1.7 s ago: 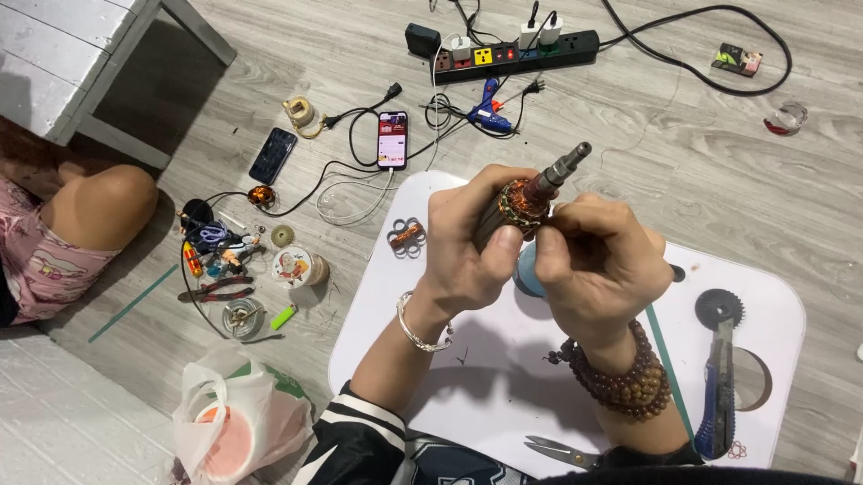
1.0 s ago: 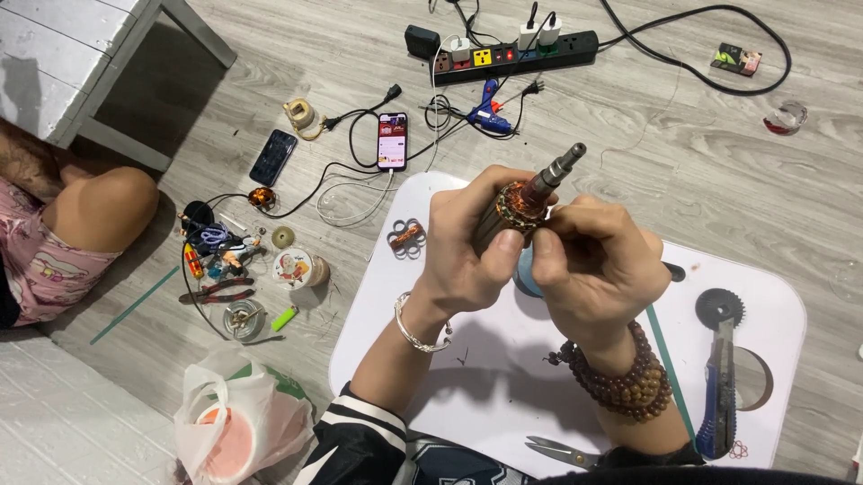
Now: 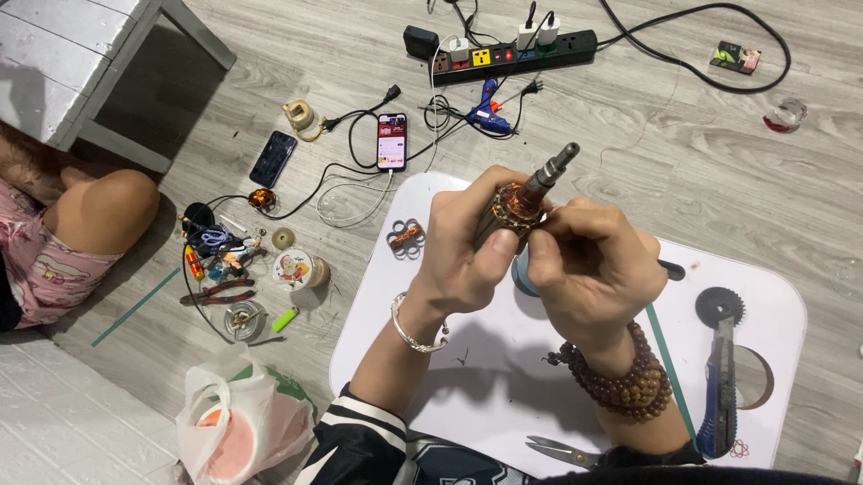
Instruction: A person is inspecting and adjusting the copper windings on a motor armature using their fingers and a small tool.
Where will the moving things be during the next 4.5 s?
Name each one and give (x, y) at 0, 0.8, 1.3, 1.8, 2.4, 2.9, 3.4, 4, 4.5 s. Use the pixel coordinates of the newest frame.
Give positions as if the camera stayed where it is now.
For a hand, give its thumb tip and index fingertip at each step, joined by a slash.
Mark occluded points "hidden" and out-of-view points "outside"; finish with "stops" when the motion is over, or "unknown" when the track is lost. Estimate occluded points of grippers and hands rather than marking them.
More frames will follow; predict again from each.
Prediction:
left hand: (516, 235)/(548, 192) (511, 224)/(540, 158) (507, 236)/(534, 184) (504, 237)/(534, 186) (492, 231)/(537, 189) (493, 232)/(539, 188) (506, 240)/(539, 192) (492, 229)/(541, 190) (501, 246)/(546, 209)

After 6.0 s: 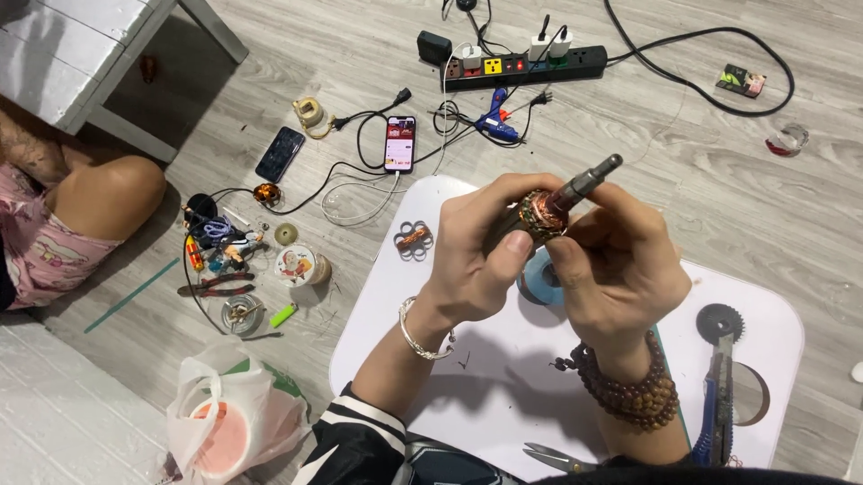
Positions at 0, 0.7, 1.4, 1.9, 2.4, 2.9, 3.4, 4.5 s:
motor armature with copper windings: (542, 214) (532, 208) (535, 220) (534, 225) (535, 226) (535, 227) (546, 234) (558, 244)
left hand: (528, 234)/(563, 185) (523, 233)/(549, 180) (528, 259)/(556, 192) (531, 258)/(555, 200) (532, 264)/(562, 203) (546, 251)/(556, 204) (582, 262)/(547, 195) (570, 242)/(549, 198)
right hand: (554, 233)/(592, 186) (570, 239)/(599, 229) (566, 239)/(588, 233) (565, 237)/(587, 231) (566, 236)/(587, 232) (561, 224)/(575, 226) (560, 290)/(585, 177) (551, 281)/(560, 198)

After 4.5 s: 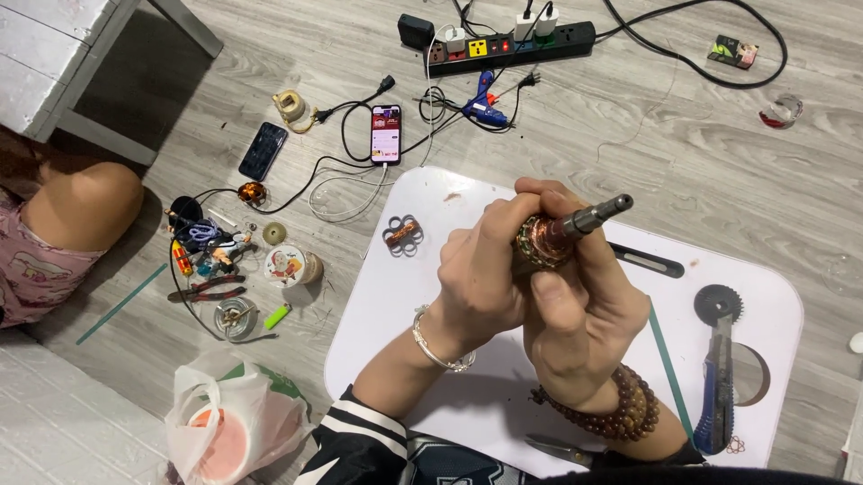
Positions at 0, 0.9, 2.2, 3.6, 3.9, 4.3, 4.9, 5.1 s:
motor armature with copper windings: (546, 241) (541, 240) (542, 242) (515, 218) (523, 227) (527, 228) (531, 235) (526, 241)
left hand: (558, 238)/(534, 193) (554, 236)/(531, 192) (559, 239)/(533, 189) (541, 249)/(534, 186) (507, 272)/(552, 189) (512, 259)/(551, 196) (520, 273)/(548, 200) (519, 274)/(549, 206)
right hand: (540, 282)/(545, 192) (543, 284)/(544, 194) (533, 285)/(539, 203) (541, 250)/(555, 243) (552, 247)/(570, 245) (555, 251)/(569, 239) (560, 262)/(575, 250) (567, 263)/(578, 252)

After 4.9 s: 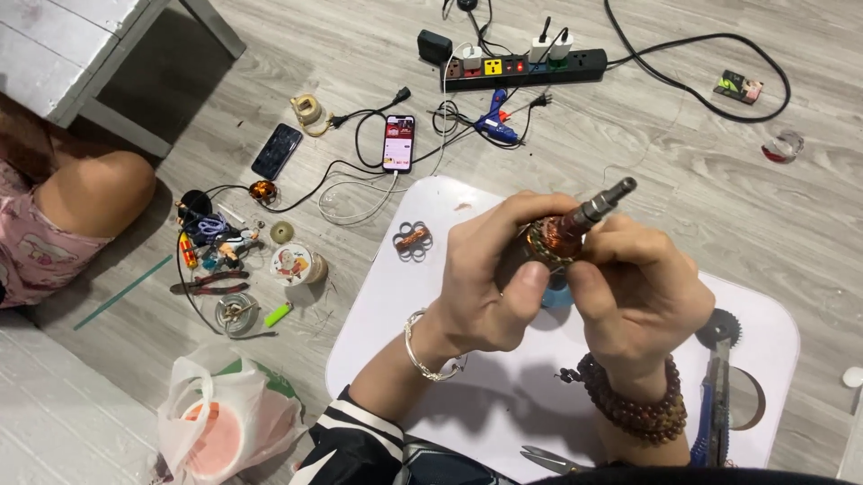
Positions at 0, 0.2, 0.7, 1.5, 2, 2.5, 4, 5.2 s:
motor armature with copper windings: (554, 238) (550, 243) (551, 241) (558, 248) (549, 256) (563, 256) (544, 250) (543, 227)
left hand: (543, 273)/(573, 206) (541, 275)/(573, 212) (544, 272)/(571, 210) (551, 277)/(577, 217) (526, 269)/(573, 226) (526, 262)/(557, 204) (525, 279)/(542, 213) (536, 269)/(568, 196)
right hand: (576, 268)/(591, 257) (582, 269)/(593, 259) (580, 271)/(598, 258) (588, 270)/(606, 258) (582, 274)/(598, 268) (595, 276)/(614, 261) (575, 268)/(591, 253) (557, 255)/(579, 248)

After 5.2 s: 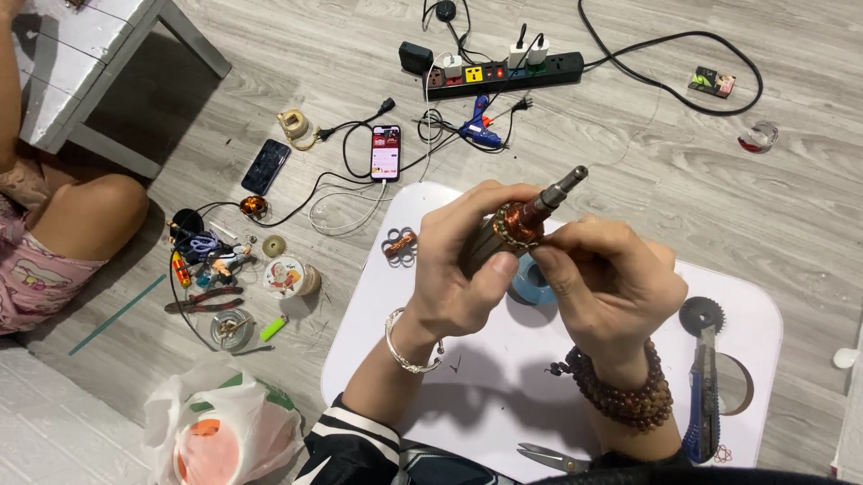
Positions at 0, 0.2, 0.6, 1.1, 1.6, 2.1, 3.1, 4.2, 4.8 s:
left hand: (512, 265)/(539, 194) (513, 264)/(535, 197) (507, 270)/(541, 203) (521, 250)/(537, 200) (518, 255)/(547, 187) (516, 258)/(542, 195) (521, 274)/(546, 206) (514, 255)/(536, 198) (505, 251)/(538, 201)

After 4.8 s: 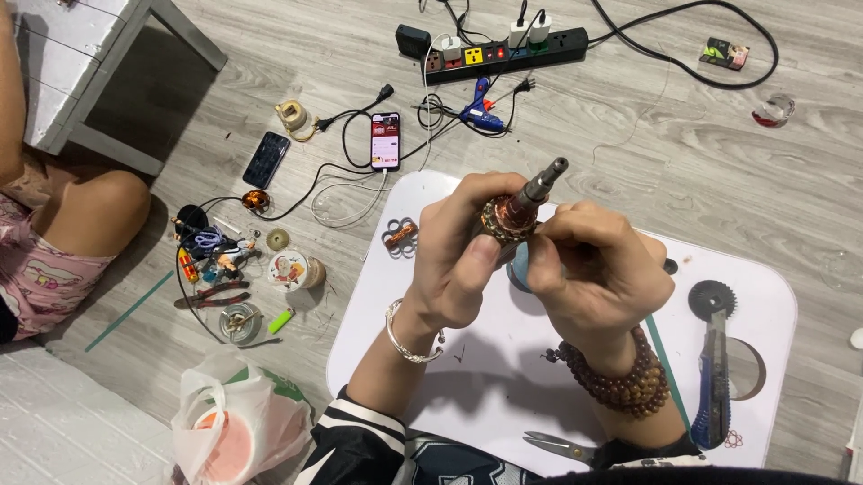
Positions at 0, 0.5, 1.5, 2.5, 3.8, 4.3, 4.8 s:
left hand: (494, 244)/(529, 190) (502, 262)/(528, 197) (496, 239)/(519, 196) (512, 246)/(526, 181) (557, 264)/(502, 189) (558, 255)/(510, 193) (533, 262)/(522, 200)
right hand: (531, 237)/(550, 233) (526, 242)/(543, 240) (528, 245)/(546, 242) (527, 236)/(549, 231) (538, 281)/(541, 268) (531, 290)/(546, 269) (543, 258)/(566, 230)

